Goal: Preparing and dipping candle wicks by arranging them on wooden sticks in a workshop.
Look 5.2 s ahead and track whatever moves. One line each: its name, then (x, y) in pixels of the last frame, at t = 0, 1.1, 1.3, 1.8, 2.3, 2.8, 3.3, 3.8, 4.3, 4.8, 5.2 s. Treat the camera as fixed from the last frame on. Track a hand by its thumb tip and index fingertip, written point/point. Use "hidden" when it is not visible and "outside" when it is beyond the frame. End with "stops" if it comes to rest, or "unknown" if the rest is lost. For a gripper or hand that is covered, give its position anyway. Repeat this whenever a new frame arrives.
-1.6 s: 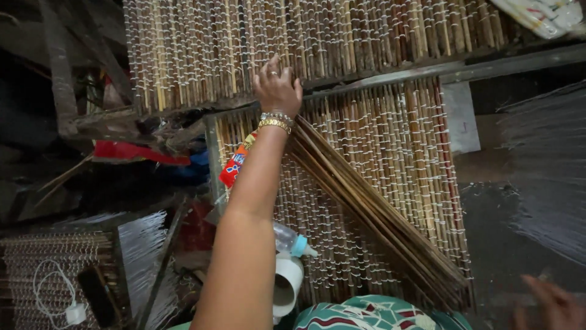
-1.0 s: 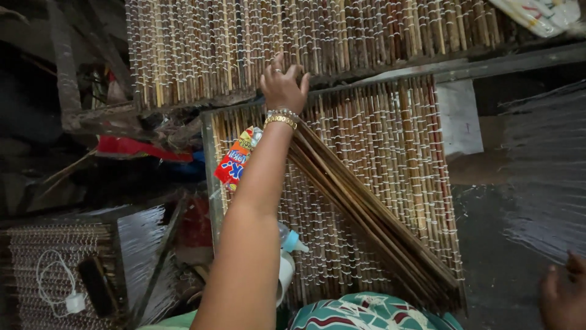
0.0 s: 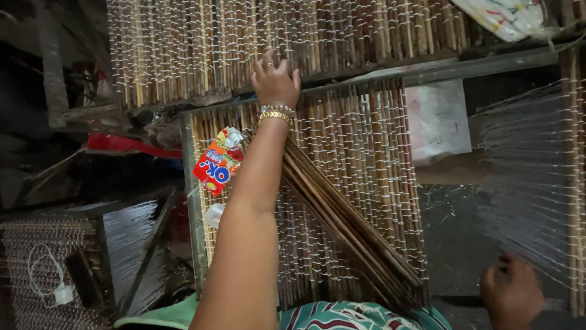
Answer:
left hand: (297, 71)/(289, 64) (310, 72)/(322, 53) (316, 71)/(323, 55) (330, 67)/(331, 55) (343, 63)/(332, 59) (344, 68)/(352, 55) (361, 59)/(346, 53) (364, 63)/(368, 54) (378, 51)/(378, 41) (395, 50)/(381, 44) (391, 52)/(403, 37)
right hand: (497, 267)/(502, 252) (494, 265)/(497, 252) (493, 266)/(495, 252) (488, 265)/(492, 251) (485, 264)/(488, 252) (484, 265)/(488, 251) (481, 265)/(485, 250) (479, 266)/(484, 251) (477, 269)/(484, 250) (473, 272)/(479, 251) (464, 273)/(466, 253)

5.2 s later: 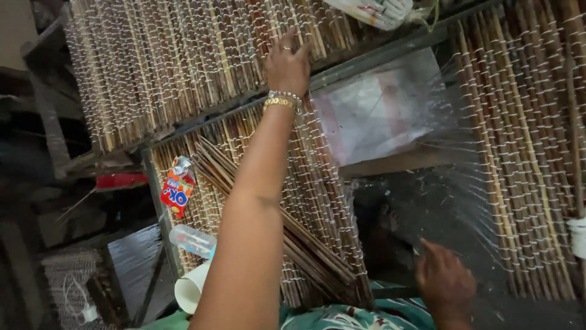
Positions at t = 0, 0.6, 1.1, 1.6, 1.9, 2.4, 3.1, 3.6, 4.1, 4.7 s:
white pouch with colorful streaks: (372, 10) (372, 10) (372, 10) (372, 10) (357, 0) outside (209, 189) (221, 187) stops
left hand: (307, 57)/(312, 42) (322, 48)/(318, 35) (342, 48)/(340, 37) (348, 41)/(333, 24) (347, 41)/(331, 21) (356, 45)/(336, 19) (368, 35)/(340, 8) (352, 47)/(339, 24) (347, 48)/(352, 39) (360, 41)/(368, 23)
right hand: (424, 262)/(423, 241) (420, 261)/(418, 243) (429, 246)/(436, 225) (384, 40)/(393, 12) (369, 28)/outside (341, 16)/outside (224, 177)/(209, 178) (366, 173)/(358, 149) (430, 279)/(422, 254) (422, 272)/(419, 253)

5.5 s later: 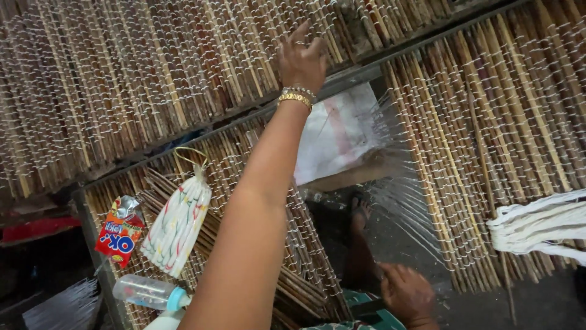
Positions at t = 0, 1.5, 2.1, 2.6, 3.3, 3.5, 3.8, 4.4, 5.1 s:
left hand: (325, 57)/(322, 48) (351, 53)/(344, 45) (348, 45)/(342, 45) (344, 180)/(353, 155) (490, 327)/(503, 298) (512, 305)/(529, 277) (430, 162)/(443, 141) (339, 62)/(352, 51) (356, 50)/(366, 40)
right hand: (385, 280)/(378, 264) (380, 279)/(372, 267) (379, 283)/(371, 268) (375, 270)/(373, 258) (475, 325)/(470, 324) (551, 313)/(541, 304) outside/(580, 281) outside outside

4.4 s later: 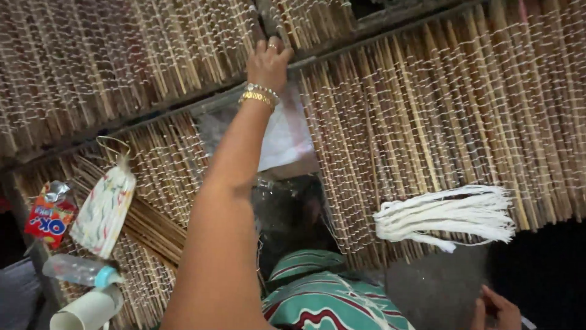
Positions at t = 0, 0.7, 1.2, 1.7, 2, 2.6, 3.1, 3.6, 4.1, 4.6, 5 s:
left hand: (277, 62)/(289, 53) (292, 52)/(301, 44) (293, 45)/(313, 38) (307, 49)/(318, 40) (309, 42)/(328, 31) (322, 42)/(336, 33) (327, 39)/(347, 27) (342, 31)/(358, 19) (415, 271)/(432, 270) (431, 324)/(448, 321) (499, 274)/(491, 264)
right hand: (479, 297)/(481, 284) (469, 298)/(477, 281) (465, 296)/(476, 280) (462, 297)/(477, 279) (460, 298)/(475, 280) (458, 302)/(475, 285) (456, 301)/(472, 283) (457, 307)/(472, 289) (437, 313)/(436, 302) (531, 259)/(530, 257) outside

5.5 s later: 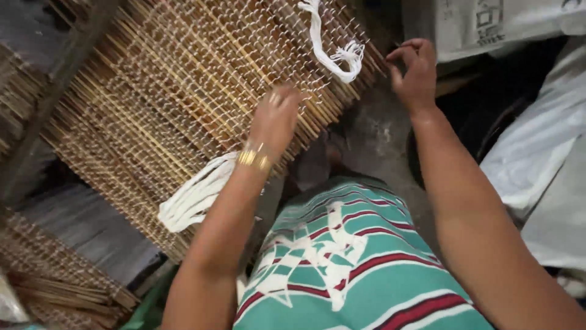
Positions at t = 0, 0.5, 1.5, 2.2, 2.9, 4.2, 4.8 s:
small curled bundle of white wicks: (328, 60) (329, 68) (213, 7) hidden hidden hidden hidden
left hand: (292, 105)/(302, 95) (315, 73)/(325, 61) (222, 112)/(198, 87) (251, 226)/(240, 209) (252, 242)/(243, 225) (257, 248)/(246, 234) (259, 250)/(248, 237)
right hand: (390, 62)/(390, 59) (387, 64)/(390, 60) (388, 71)/(375, 66) (369, 70)/(375, 67) (354, 87)/(358, 79) (331, 110)/(325, 103) (329, 119)/(322, 112)

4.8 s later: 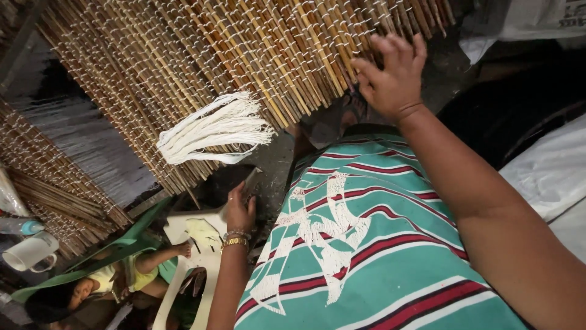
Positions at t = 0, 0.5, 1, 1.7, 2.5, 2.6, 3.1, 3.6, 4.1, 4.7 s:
left hand: (253, 198)/(244, 183) (254, 208)/(244, 196) (261, 211)/(251, 200) (233, 205)/(228, 188) (217, 206)/(226, 186) (224, 202)/(226, 184) (226, 201)/(224, 181) stops
right hand: (358, 73)/(353, 62) (341, 87)/(346, 73) (341, 93)/(329, 83) (332, 101)/(324, 85) (331, 99)/(329, 91) (329, 105)/(330, 91) (333, 100)/(326, 93) (323, 100)/(330, 93) (330, 89)/(328, 84) (320, 96)/(310, 92)

